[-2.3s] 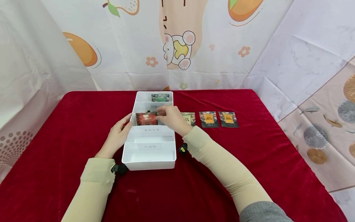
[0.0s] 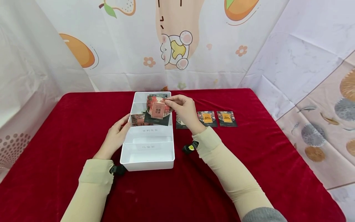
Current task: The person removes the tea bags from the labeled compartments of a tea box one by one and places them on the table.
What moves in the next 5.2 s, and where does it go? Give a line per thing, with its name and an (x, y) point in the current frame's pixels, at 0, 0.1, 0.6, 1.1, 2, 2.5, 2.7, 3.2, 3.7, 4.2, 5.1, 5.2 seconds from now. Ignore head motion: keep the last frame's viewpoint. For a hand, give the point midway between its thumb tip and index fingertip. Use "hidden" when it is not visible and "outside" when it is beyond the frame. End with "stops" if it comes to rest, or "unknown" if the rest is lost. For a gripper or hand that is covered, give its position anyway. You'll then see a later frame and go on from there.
red tea bag packet: (158, 111) (160, 112) (170, 119) (181, 128) (186, 137) (185, 140) stops
right hand: (164, 100) (166, 101) (177, 109) (187, 119) (191, 129) (190, 132) (190, 133) (189, 135) (189, 132) (179, 121) (154, 116) (152, 117)

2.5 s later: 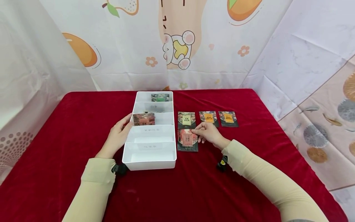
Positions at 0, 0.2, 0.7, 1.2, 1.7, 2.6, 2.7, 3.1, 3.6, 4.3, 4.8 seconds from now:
right hand: (192, 132) (192, 132) (191, 135) (191, 132) (181, 121) (156, 116) (154, 117) (149, 119) (148, 120) (148, 118) (151, 111)

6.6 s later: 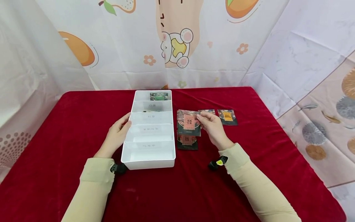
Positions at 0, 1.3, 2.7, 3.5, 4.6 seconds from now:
red tea bag packet: (189, 123) (208, 131) (210, 136) stops
right hand: (196, 115) (214, 124) (216, 132) (193, 117) (162, 110)

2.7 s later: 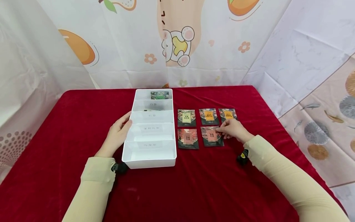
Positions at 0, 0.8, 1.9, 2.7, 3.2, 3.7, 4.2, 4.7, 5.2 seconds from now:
white tea bag packet: (153, 110) (153, 110) (153, 110) (153, 110) (157, 106) (163, 99) (171, 101) (190, 106) (208, 106)
right hand: (217, 131) (194, 116) (163, 109) (158, 110) (163, 101) (171, 92) (181, 91) (199, 94) (215, 95)

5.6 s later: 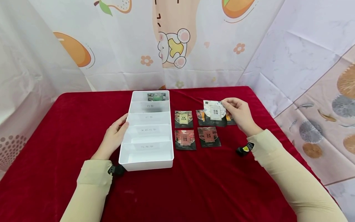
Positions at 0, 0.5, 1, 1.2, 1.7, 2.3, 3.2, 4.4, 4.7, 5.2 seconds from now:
white tea bag packet: (215, 113) (228, 121) (232, 131) (232, 132) stops
right hand: (221, 102) (234, 112) (238, 121) (238, 123) (236, 126) (234, 128) (220, 119) (169, 106) (161, 108) (155, 113)

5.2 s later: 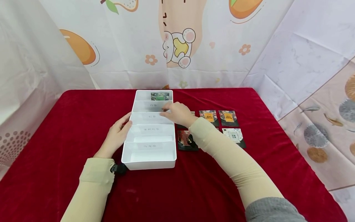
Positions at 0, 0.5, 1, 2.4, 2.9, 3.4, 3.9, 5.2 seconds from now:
white tea bag packet: hidden hidden (153, 110) (158, 103) (171, 104) (182, 116) (188, 128) (192, 163)
right hand: (158, 112) (159, 115) (158, 113) (165, 99) (180, 95) (191, 106) (197, 118) (199, 153)

